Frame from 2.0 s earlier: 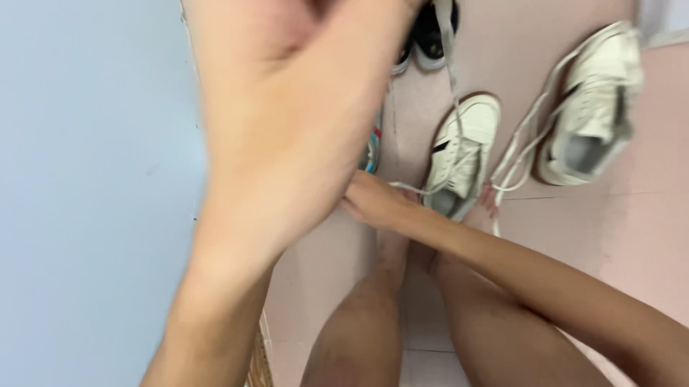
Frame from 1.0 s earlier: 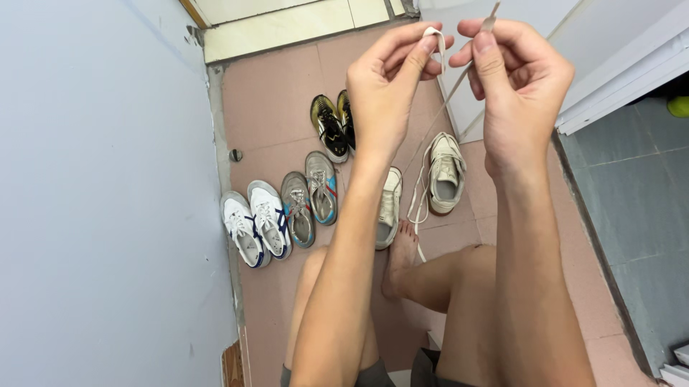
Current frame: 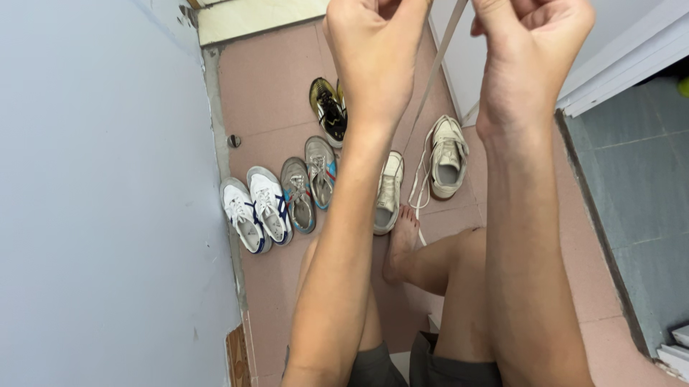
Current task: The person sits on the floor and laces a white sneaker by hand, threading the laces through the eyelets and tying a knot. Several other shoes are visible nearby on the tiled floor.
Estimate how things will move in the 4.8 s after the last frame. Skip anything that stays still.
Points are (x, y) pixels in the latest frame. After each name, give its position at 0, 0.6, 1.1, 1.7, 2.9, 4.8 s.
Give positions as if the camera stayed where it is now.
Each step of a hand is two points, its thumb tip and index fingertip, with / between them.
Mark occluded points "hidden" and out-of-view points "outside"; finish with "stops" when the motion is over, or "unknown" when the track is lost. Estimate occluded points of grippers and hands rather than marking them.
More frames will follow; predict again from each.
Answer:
cream sneaker with dark stripe: (389, 191) (389, 191) (389, 191) (389, 191) (380, 183) (386, 174)
white flat shoelace: (436, 70) (454, 91) (402, 113) (390, 114) (398, 113) hidden
left hand: outside/(413, 11) (441, 34)/(448, 18) (376, 3)/(390, 20) (347, 5)/(369, 15) (363, 10)/(381, 22) unknown
right hand: outside (418, 122)/(419, 119) (406, 186)/(407, 181) (403, 182)/(402, 179) (386, 184)/(390, 170) unknown

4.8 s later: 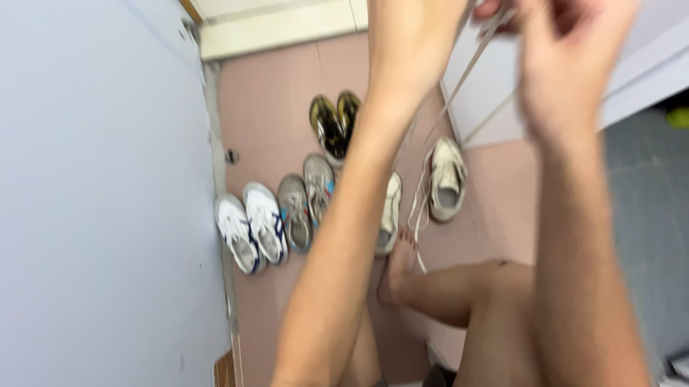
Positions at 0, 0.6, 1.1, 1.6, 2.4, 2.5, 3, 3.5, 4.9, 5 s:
cream sneaker with dark stripe: (390, 213) (390, 213) (390, 213) (390, 213) (378, 183) (379, 184) (380, 175) (379, 177) (382, 193) (381, 192)
white flat shoelace: hidden (447, 78) (404, 196) (418, 214) (408, 215) (408, 215) (399, 193) (395, 193) (367, 221) (367, 228)

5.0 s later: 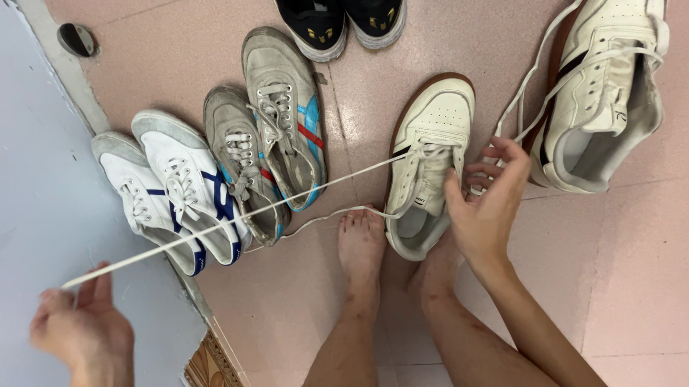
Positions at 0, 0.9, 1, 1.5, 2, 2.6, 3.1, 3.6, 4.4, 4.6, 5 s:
white flat shoelace: (393, 159) (403, 157) (400, 160) (400, 140) (424, 143) (425, 143) (402, 158) (390, 159) (612, 202) (624, 112) outside
left hand: (351, 211)/(346, 201) (378, 170)/(370, 175) (351, 182)/(343, 189) (370, 176)/(351, 138) (403, 157)/(410, 143) (411, 152)/(410, 160) (382, 167)/(366, 176) (315, 192)/(318, 198) (427, 247)/(440, 231) (325, 183)/(325, 98) outside
right hand: (451, 173)/(495, 142) (460, 168)/(473, 143) (463, 167)/(473, 143) (452, 175)/(459, 150) (431, 162)/(433, 146) (426, 159)/(439, 156) (415, 211)/(420, 191) (378, 243)/(377, 231) (424, 317)/(409, 324) (479, 264)/(459, 265) (579, 119)/(562, 109)

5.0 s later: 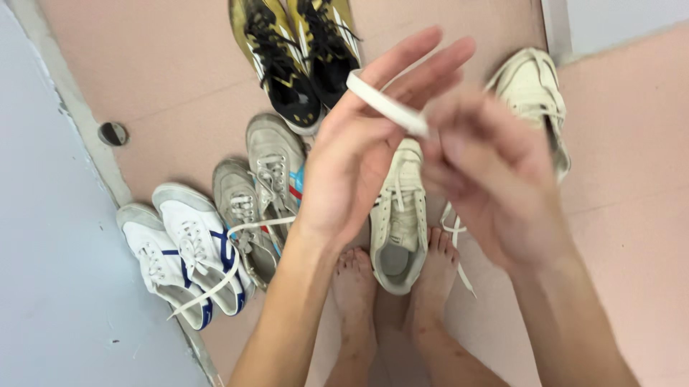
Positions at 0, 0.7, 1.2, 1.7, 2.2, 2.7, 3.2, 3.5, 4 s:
white flat shoelace: (393, 113) (374, 203) (353, 177) (355, 200) (356, 194) (408, 194) stops
left hand: (385, 121)/(413, 60) (361, 252)/(356, 244) (402, 195)/(406, 195) (405, 200)/(402, 200) (413, 204)/(409, 196) (394, 210)/(362, 174) (392, 204)/(378, 182) (394, 214)/(378, 196) (393, 218)/(382, 209)
right hand: (447, 174)/(438, 169) (411, 215)/(436, 191) (422, 211)/(423, 202) (426, 211)/(424, 201) (428, 205)/(425, 199) (444, 240)/(433, 224) (432, 243)/(431, 227) (428, 252)/(429, 234) (521, 214)/(496, 208)

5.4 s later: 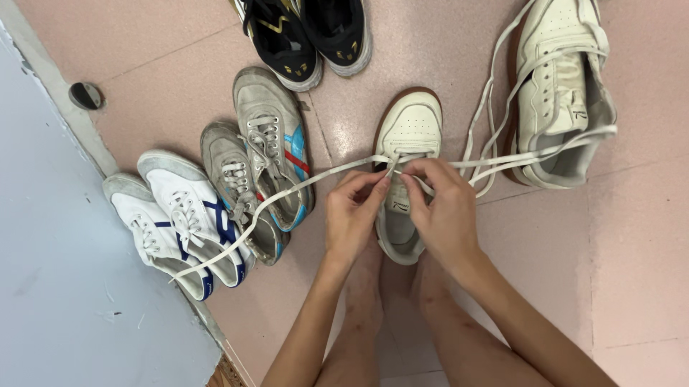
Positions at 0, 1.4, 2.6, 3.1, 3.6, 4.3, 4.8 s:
white flat shoelace: (401, 161) (401, 164) (395, 165) (396, 166) (388, 169) (384, 175) (388, 166)
left hand: (387, 183)/(388, 173) (248, 260)/(248, 255) (367, 179)/(364, 182) (346, 172)/(340, 153) (344, 190)/(336, 184) (367, 228)/(362, 218) (370, 207)/(367, 191)
right hand: (410, 179)/(412, 172) (425, 186)/(478, 153) (431, 184)/(445, 160) (431, 184)/(431, 165) (432, 185)/(431, 165) (429, 187)/(440, 178) (435, 185)/(441, 177)

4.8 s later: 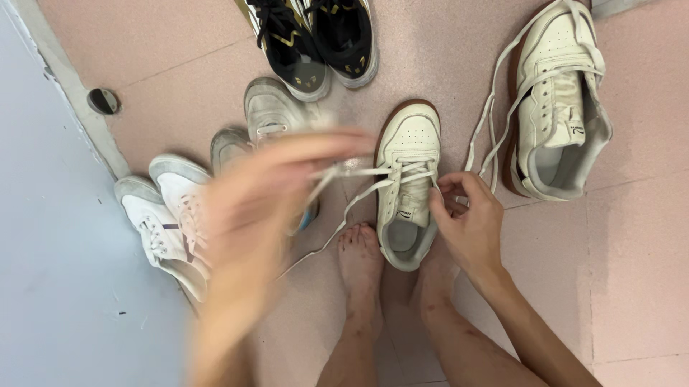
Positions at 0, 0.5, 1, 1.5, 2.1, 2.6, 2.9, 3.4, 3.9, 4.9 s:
cream sneaker with dark stripe: (408, 185) (410, 183) (410, 182) (410, 181) (412, 184) (416, 183) (412, 182) (412, 182) (407, 179) (420, 146)
white flat shoelace: (388, 173) (401, 169) (403, 167) (415, 172) (420, 178) (422, 177) (421, 174) (416, 172) (404, 168) (410, 129)
left hand: (369, 213)/(367, 197) (419, 188)/(415, 180) (418, 184)/(416, 175) (427, 189)/(420, 173) (403, 188)/(372, 153) (409, 183)/(401, 168) (350, 191)/(353, 177) (397, 208)/(381, 182) (388, 198)/(385, 183) (391, 153)/(396, 145)
right hand: (432, 192)/(438, 184) (438, 190)/(437, 183) (438, 189)/(437, 183) (454, 179)/(451, 176) (449, 216)/(439, 201) (453, 219)/(442, 206) (453, 219)/(442, 205) (442, 221)/(439, 203) (405, 189)/(405, 178) (408, 155)/(410, 147)

